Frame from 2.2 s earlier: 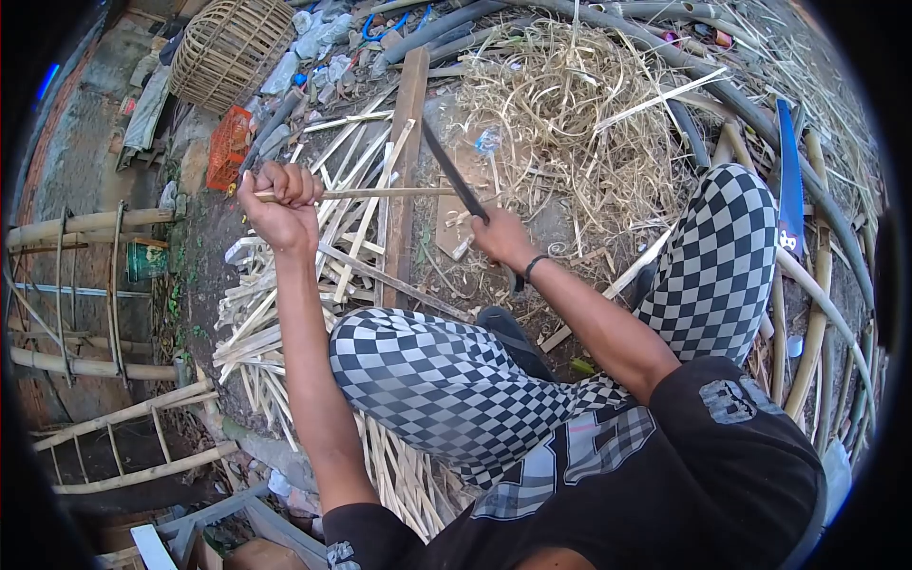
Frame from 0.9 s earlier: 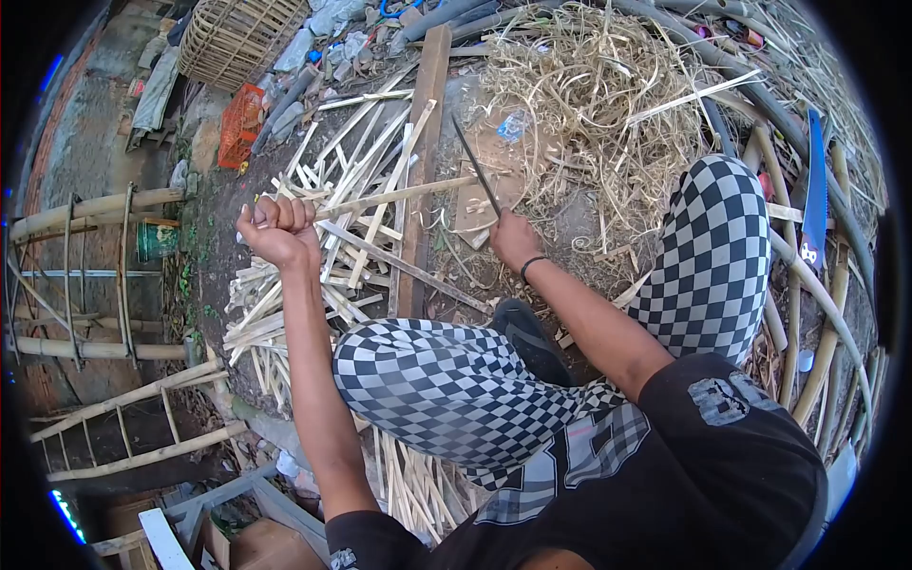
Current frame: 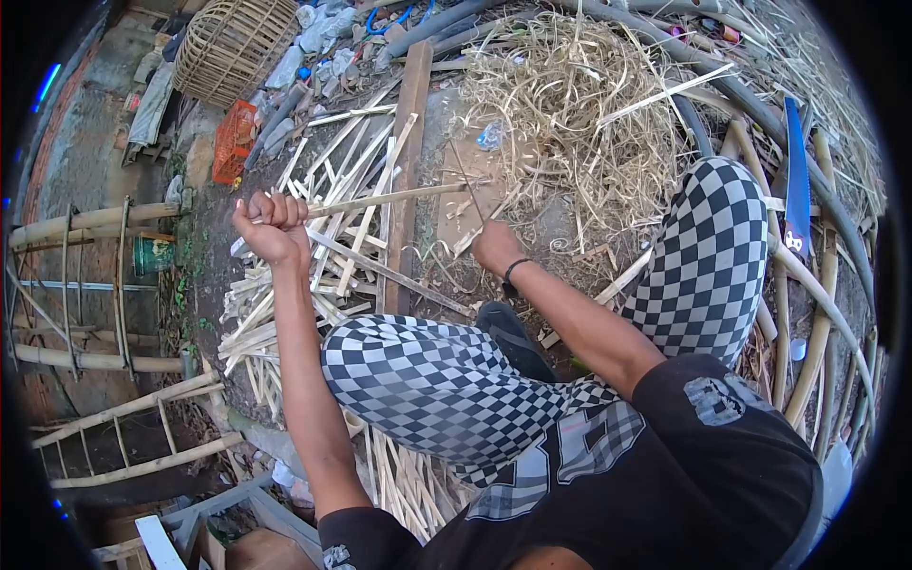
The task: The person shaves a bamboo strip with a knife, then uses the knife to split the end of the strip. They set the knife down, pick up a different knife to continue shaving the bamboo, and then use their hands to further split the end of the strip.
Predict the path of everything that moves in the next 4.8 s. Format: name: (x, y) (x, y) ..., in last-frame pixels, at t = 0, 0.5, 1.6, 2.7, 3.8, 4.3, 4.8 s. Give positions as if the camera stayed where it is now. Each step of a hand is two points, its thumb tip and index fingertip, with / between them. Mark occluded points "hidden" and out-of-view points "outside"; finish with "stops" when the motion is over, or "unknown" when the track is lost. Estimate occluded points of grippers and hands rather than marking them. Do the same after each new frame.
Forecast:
thin bamboo strip: (368, 201) (350, 185) (348, 200) (354, 193) (358, 190) (360, 194) (359, 184)
long dark-bladed knife: (472, 192) (402, 196) (401, 189) (483, 189) (362, 194) (399, 189) (446, 183)
left hand: (241, 195)/(264, 216) (227, 177)/(258, 186) (234, 211)/(252, 225) (233, 192)/(255, 213) (246, 191)/(272, 213) (245, 196)/(269, 222) (250, 174)/(274, 207)
right hand: (480, 233)/(488, 230) (424, 236)/(434, 233) (430, 219)/(435, 214) (504, 221)/(510, 216) (400, 228)/(405, 223) (425, 219)/(425, 212) (466, 214)/(466, 203)

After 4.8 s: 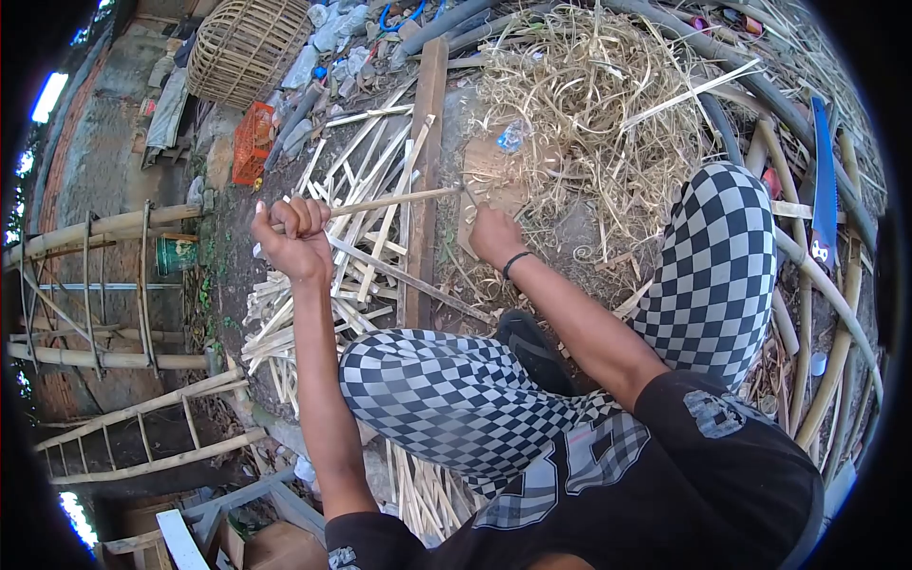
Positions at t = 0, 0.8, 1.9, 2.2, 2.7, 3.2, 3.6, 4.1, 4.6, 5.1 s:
thin bamboo strip: (370, 204) (372, 209) (352, 209) (354, 208) (370, 217) (365, 217) (358, 201) (369, 195) (358, 199) (362, 218)
long dark-bladed knife: (465, 191) (467, 197) (404, 198) (429, 196) (441, 184) (446, 187) (414, 184) (433, 191) (423, 181) (422, 193)
left hand: (259, 200)/(286, 231) (259, 206)/(285, 234) (245, 196)/(271, 223) (241, 195)/(272, 217) (289, 184)/(309, 219) (253, 198)/(314, 229) (256, 165)/(328, 183) (268, 143)/(340, 171) (258, 157)/(325, 187) (244, 200)/(301, 221)
right hand: (485, 223)/(485, 211) (489, 234)/(490, 227) (441, 234)/(443, 225) (463, 230)/(458, 211) (463, 222)/(465, 211) (466, 218)/(472, 215) (430, 212)/(437, 212) (450, 215)/(458, 208) (446, 209)/(452, 207) (457, 226)/(458, 221)

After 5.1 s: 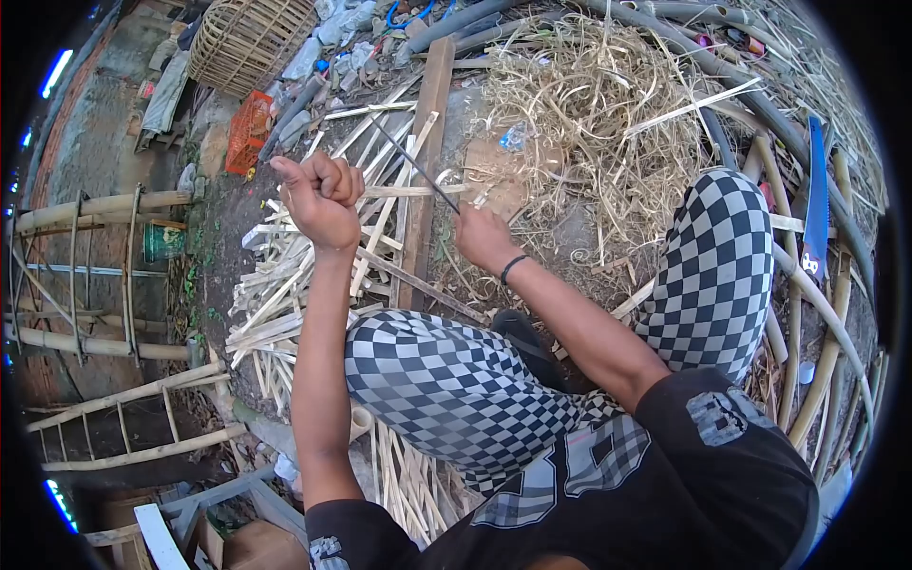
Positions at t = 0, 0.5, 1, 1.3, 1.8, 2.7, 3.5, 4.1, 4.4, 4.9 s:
thin bamboo strip: (385, 191) (391, 195) (392, 191) (393, 189) (395, 199) (387, 208) (402, 207) (398, 202) stops
long dark-bladed knife: (430, 182) (452, 192) (469, 199) (414, 188) (389, 189) (470, 198) (375, 189) (408, 188) (474, 197) (496, 202)
left hand: (266, 160)/(320, 190) (265, 165)/(314, 196) (252, 161)/(306, 191) (261, 159)/(310, 195) (265, 166)/(308, 201) (272, 183)/(316, 219) (308, 180)/(323, 225) (318, 172)/(327, 217) (323, 166)/(328, 214) (302, 152)/(319, 202)
right hand: (463, 217)/(464, 213) (479, 214)/(479, 210) (482, 225)/(488, 224) (443, 212)/(447, 207) (442, 227)/(442, 216) (491, 231)/(497, 227) (431, 229)/(435, 221) (449, 221)/(449, 216) (489, 222)/(491, 217) (512, 236)/(515, 236)

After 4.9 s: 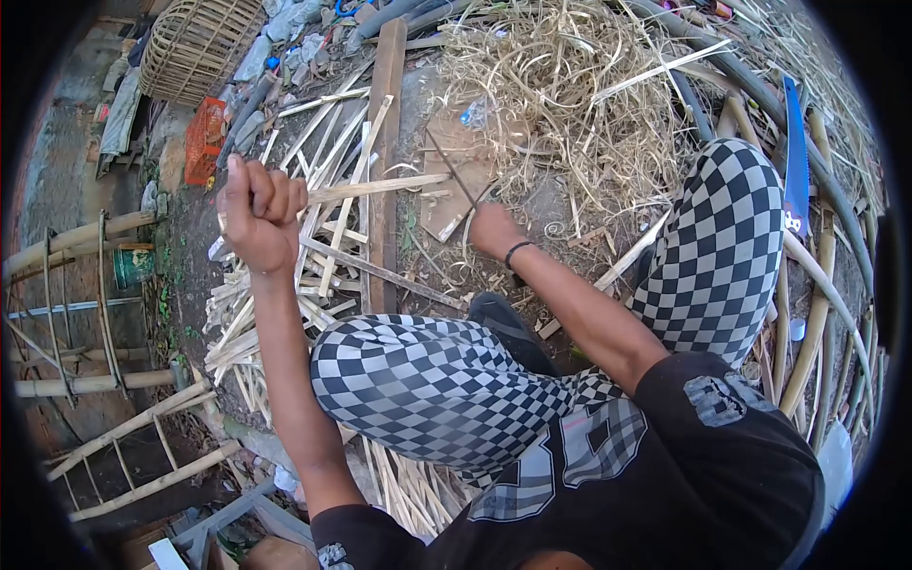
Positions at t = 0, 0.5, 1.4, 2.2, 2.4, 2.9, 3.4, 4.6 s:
long dark-bladed knife: (460, 182) (431, 182) (381, 185) (455, 183) (376, 180) (377, 185) (387, 190) (354, 183)
left hand: (232, 157)/(258, 209) (186, 187)/(231, 203) (193, 183)/(234, 204) (202, 177)/(240, 204) (211, 178)/(249, 215) unknown
right hand: (481, 217)/(484, 217) (453, 210)/(457, 207) (432, 214)/(423, 202) (473, 214)/(478, 210) (413, 212)/(422, 213) (422, 215)/(422, 213) (426, 219)/(423, 212) (415, 210)/(416, 206)

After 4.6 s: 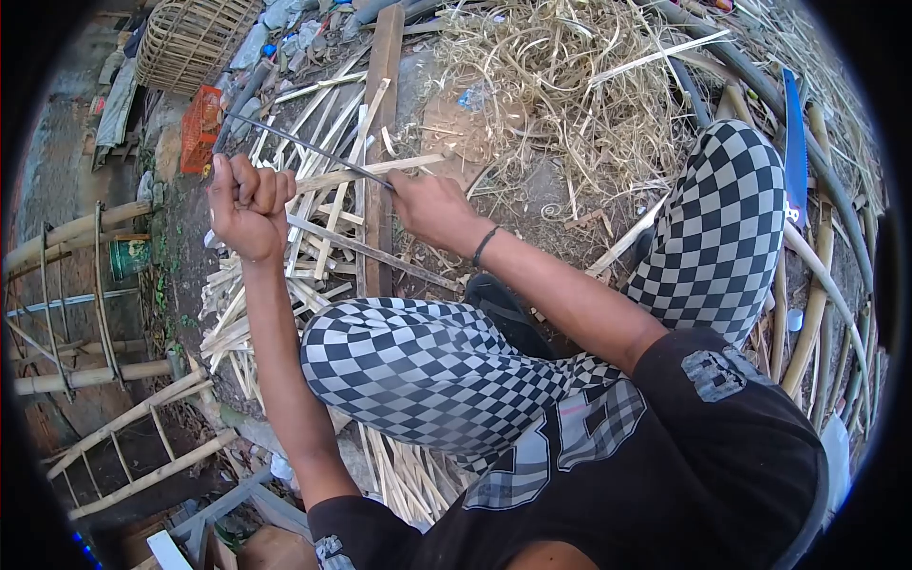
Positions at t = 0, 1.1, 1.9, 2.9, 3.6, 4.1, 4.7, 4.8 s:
long dark-bladed knife: (346, 164) (384, 158) (438, 170) (398, 161) (349, 167) (399, 158) (367, 169) (428, 174)
left hand: (210, 154)/(239, 195) (191, 163)/(245, 197) (209, 155)/(246, 199) (214, 163)/(230, 198) (216, 176)/(228, 207) (217, 174)/(231, 205) (209, 185)/(225, 214) (208, 187)/(224, 215)
right hand: (408, 190)/(410, 187) (412, 192)/(415, 190) (455, 197)/(459, 199) (419, 193)/(425, 193) (390, 197)/(396, 193) (422, 186)/(427, 186) (414, 202)/(416, 196) (435, 197)/(437, 192)

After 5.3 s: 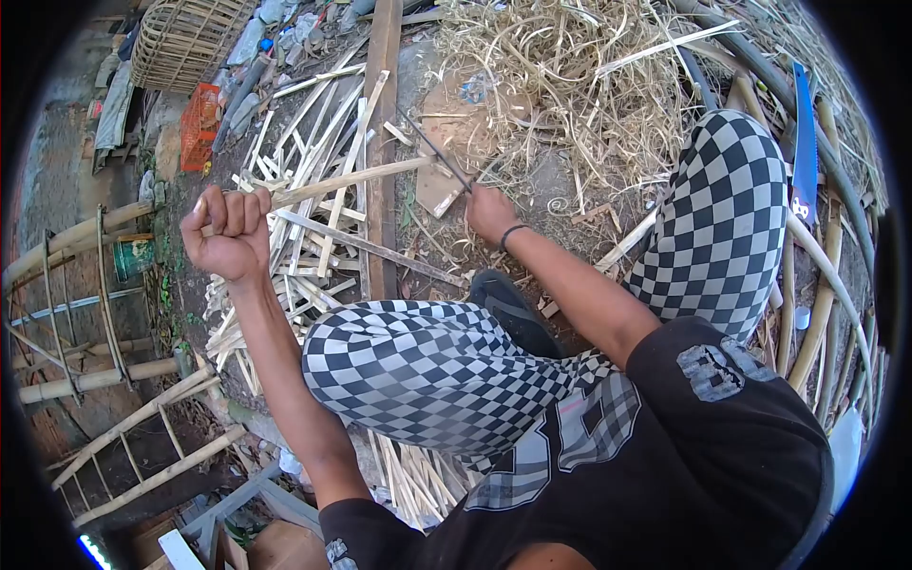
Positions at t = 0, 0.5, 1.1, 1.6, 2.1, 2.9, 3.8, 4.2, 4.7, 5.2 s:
thin bamboo strip: (325, 185) (323, 184) (328, 180) (319, 185) (320, 184) (312, 182) (313, 180) (312, 177) (311, 172) (343, 182)
long dark-bladed knife: (447, 164) (430, 174) (368, 188) (368, 178) (396, 167) (359, 193) (396, 164) (460, 167) (459, 163) (471, 164)
left hand: (197, 197)/(215, 225) (174, 192)/(218, 217) (190, 203)/(215, 224) (193, 216)/(211, 228) (191, 216)/(208, 227) (165, 180)/(210, 203) (180, 171)/(205, 204) (141, 195)/(198, 194) (176, 204)/(207, 210) (209, 224)/(233, 236)
right hand: (468, 191)/(469, 190) (457, 202)/(459, 196) (388, 208)/(394, 206) (409, 207)/(412, 204) (427, 197)/(433, 197) (377, 212)/(389, 212) (434, 194)/(440, 193) (474, 200)/(483, 204) (470, 191)/(479, 199) (478, 196)/(483, 199)

